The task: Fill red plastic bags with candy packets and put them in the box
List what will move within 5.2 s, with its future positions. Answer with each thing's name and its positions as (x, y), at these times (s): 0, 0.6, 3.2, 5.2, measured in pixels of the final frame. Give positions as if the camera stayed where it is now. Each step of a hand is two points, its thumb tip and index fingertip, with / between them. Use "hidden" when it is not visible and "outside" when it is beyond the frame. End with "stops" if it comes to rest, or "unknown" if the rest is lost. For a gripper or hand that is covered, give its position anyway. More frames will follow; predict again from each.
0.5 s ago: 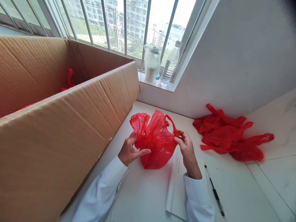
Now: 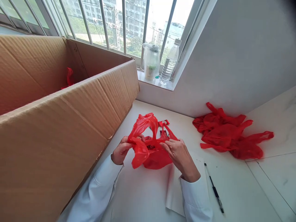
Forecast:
red plastic bag: (153, 147) (151, 158) (143, 166) (141, 170)
left hand: (135, 141)/(136, 154) (139, 147)/(142, 144) unknown
right hand: (163, 141)/(165, 151) (157, 170)/(159, 146) (160, 155)/(162, 156) (164, 158)/(157, 161)

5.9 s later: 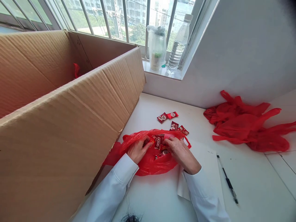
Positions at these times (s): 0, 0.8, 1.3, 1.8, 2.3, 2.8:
right hand: (174, 147)/(165, 148) (168, 148)/(159, 148) (164, 153)/(161, 159) (167, 161)/(166, 162) (166, 155)/(163, 161) (160, 158)/(160, 159)

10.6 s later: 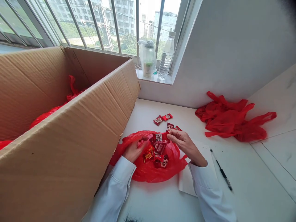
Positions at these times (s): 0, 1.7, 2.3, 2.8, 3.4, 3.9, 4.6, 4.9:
red and yellow candy packet: (148, 155) (149, 148) (146, 136) (153, 141) (166, 133) stops
right hand: (168, 135)/(171, 142) (168, 136)/(170, 141) (159, 146)/(159, 151) (156, 140)/(155, 144) (170, 129)/(169, 129) (164, 147)/(157, 145) (170, 145)/(166, 149) (172, 145)/(166, 150)

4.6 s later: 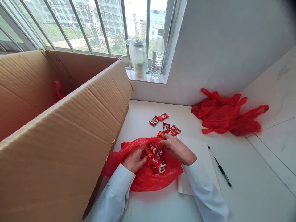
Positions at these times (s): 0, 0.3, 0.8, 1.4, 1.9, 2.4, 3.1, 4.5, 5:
red plastic bag: (150, 169) (150, 171) (151, 171) (153, 172) (153, 170) (153, 171) (155, 178) (154, 169) (153, 167)
red packet with gold print: (174, 131) (174, 131) (174, 131) (174, 131) (174, 131) (173, 129) (170, 170) (155, 154) (155, 154)
dark red candy packet: hidden hidden hidden hidden hidden hidden (155, 155) (183, 133) (176, 132)
left hand: (144, 157)/(148, 155) (142, 156)/(148, 155) (153, 156)/(149, 157) (150, 150)/(154, 147) (150, 153)/(154, 147) (150, 151)/(155, 148) (152, 146)/(153, 145) (152, 159)/(153, 146) unknown
right hand: (167, 147)/(163, 151) (169, 146)/(164, 152) (166, 147)/(161, 151) (177, 131)/(174, 127) (173, 137)/(175, 125) (173, 133)/(174, 128) (172, 155)/(179, 161) (182, 128)/(182, 134) (185, 131)/(183, 134)

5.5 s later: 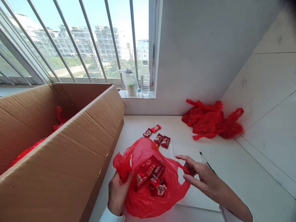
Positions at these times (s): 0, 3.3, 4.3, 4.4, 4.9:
red plastic bag: (150, 180) (157, 192) (158, 184) (157, 178) (152, 182)
left hand: (134, 171)/(130, 169) (166, 160)/(163, 180) (156, 182)/(161, 182) (149, 170)/(156, 172) (146, 158)/(150, 164)
right hand: (185, 174)/(175, 159) (166, 159)/(165, 160) (158, 154)/(148, 167) (157, 152)/(154, 168) (155, 156)/(151, 159)

